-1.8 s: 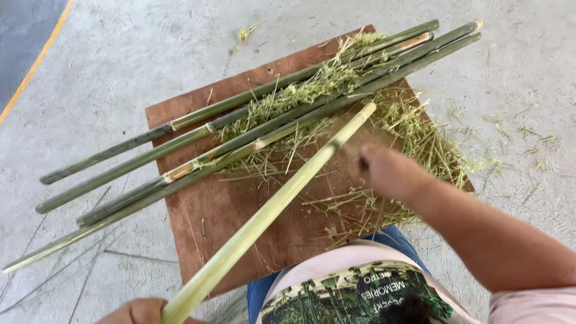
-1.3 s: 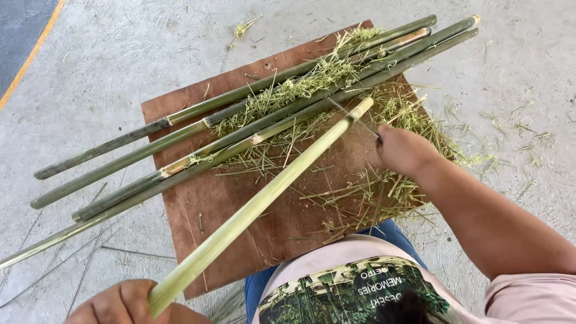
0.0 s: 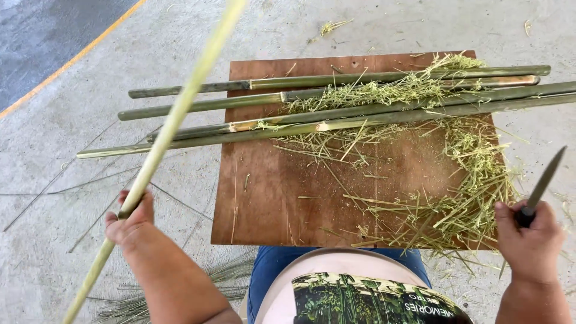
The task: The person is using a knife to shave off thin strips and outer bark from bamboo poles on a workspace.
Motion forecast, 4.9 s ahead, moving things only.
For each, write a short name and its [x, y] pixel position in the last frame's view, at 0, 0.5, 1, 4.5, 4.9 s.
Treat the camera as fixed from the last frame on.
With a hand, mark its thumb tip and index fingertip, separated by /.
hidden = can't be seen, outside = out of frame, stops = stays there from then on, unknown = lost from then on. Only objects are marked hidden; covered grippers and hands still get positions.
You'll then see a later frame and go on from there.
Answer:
knife with black handle: [538, 192] [497, 193] [473, 199] [466, 197] [465, 196]
pale shaved bamboo pole: [155, 157] [92, 180] [101, 223] hidden hidden
left hand: [106, 218]/[119, 203] [108, 264]/[110, 250] [124, 306]/[124, 291] [296, 229]/[245, 215] [306, 124]/[298, 110]
right hand: [503, 210]/[515, 222] [470, 201]/[484, 213] [467, 203]/[480, 210] [459, 198]/[474, 200] [459, 199]/[474, 199]

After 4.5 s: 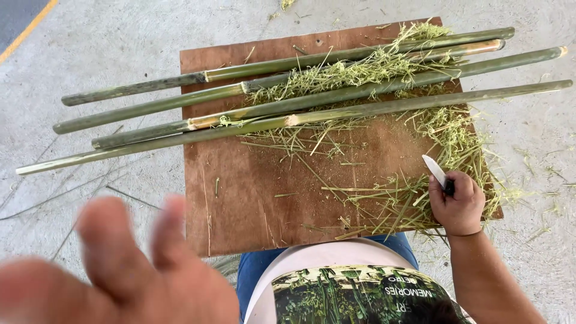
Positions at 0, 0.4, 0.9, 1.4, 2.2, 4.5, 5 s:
knife with black handle: [439, 175] [438, 174] [433, 178] [427, 179] [428, 180] [423, 178] [426, 175]
green bamboo pole with dark end: [290, 64] [290, 64] [294, 76] [284, 81] [301, 67] stops
pair of green bamboo poles: [311, 108] [311, 108] [311, 108] [311, 108] [306, 122] hidden hidden
left hand: [249, 266]/[181, 269] [270, 121]/[260, 107] [265, 104]/[253, 77] [265, 104]/[250, 83] [311, 136]/[295, 115] unknown

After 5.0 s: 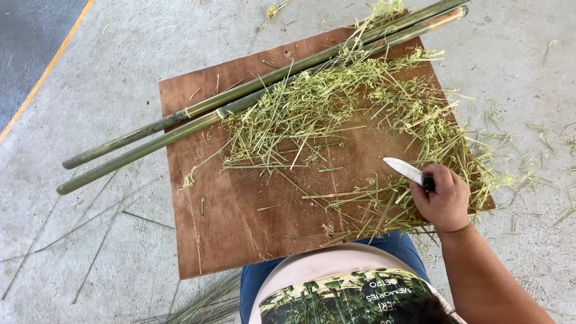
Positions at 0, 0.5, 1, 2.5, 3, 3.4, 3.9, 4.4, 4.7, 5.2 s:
knife with black handle: [411, 173] [412, 168] [411, 166] [254, 171] [366, 106] [498, 96] [370, 228] [545, 193] [519, 172] [473, 175]
green bamboo pole with tan tip: [261, 96] [257, 101] [252, 122] [109, 206] [142, 200] [194, 188] [257, 183] [273, 197] [271, 213] [250, 248]
pile of bamboo shavings: [344, 95] [344, 95] [344, 95] [358, 110] [425, 93] [478, 170] [493, 208] [493, 208] hidden hidden
right hand: [412, 178]/[426, 171] [415, 175]/[427, 168] [414, 173]/[426, 167] [278, 181]/[281, 171] [375, 124]/[382, 121] [497, 118]/[505, 119] [398, 248]/[395, 230] [543, 221]/[551, 221] [517, 204]/[525, 200] [464, 193]/[486, 180]

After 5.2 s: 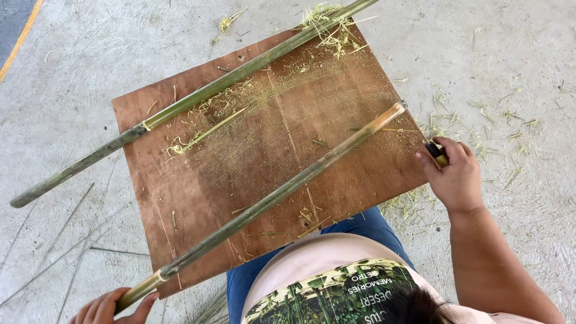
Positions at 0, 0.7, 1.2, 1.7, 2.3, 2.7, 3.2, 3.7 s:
knife with black handle: [423, 137] [425, 185] [416, 210] [405, 203] [301, 158] [339, 193] [305, 242] [302, 204]
green bamboo pole with tan tip: [220, 236] [178, 192] [207, 125] [247, 89] [203, 78] [208, 95] [206, 91] [212, 86]
left hand: [148, 295]/[125, 292] [77, 171]/[63, 183] [119, 57]/[100, 73] [188, 51]/[174, 47] [300, 169]/[309, 163] [250, 168]/[270, 169] [246, 171]/[272, 171] [268, 192]/[270, 178]
right hand: [418, 155]/[435, 139] [427, 203]/[436, 171] [413, 233]/[420, 205] [407, 229]/[416, 213] [314, 197]/[323, 187] [338, 205]/[337, 194] [317, 213]/[322, 209] [318, 200]/[323, 186]

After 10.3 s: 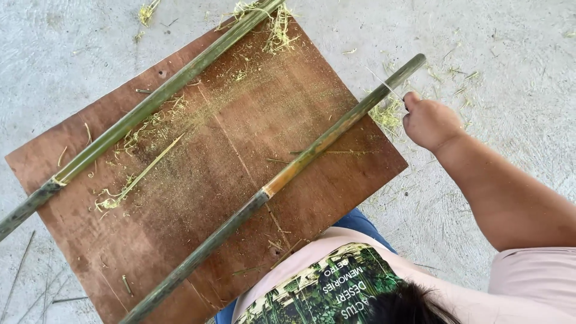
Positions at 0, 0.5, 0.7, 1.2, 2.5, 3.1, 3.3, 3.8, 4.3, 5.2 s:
knife with black handle: [396, 95] [363, 97] [408, 78] [374, 75] [376, 78] [380, 75] [379, 72] [381, 72] [386, 78] [399, 62]
green bamboo pole with tan tip: [265, 193] [268, 183] [269, 177] [270, 170] [280, 172] [285, 169] [285, 170] [285, 168] [286, 165] [285, 171]
left hand: [163, 308]/[137, 305] [250, 210]/[231, 199] [253, 201]/[241, 187] [254, 200]/[245, 184] [303, 165]/[291, 151] [304, 163]/[290, 151] [306, 162]/[292, 150] [306, 160]/[292, 150] [306, 163]/[293, 150] [305, 164]/[292, 154]
right hand: [409, 117]/[411, 106] [398, 119]/[396, 107] [416, 106]/[414, 96] [390, 107]/[390, 110] [390, 104]/[385, 97] [399, 106]/[395, 95] [401, 104]/[394, 94] [404, 104]/[394, 90] [406, 106]/[398, 87] [405, 97]/[402, 83]

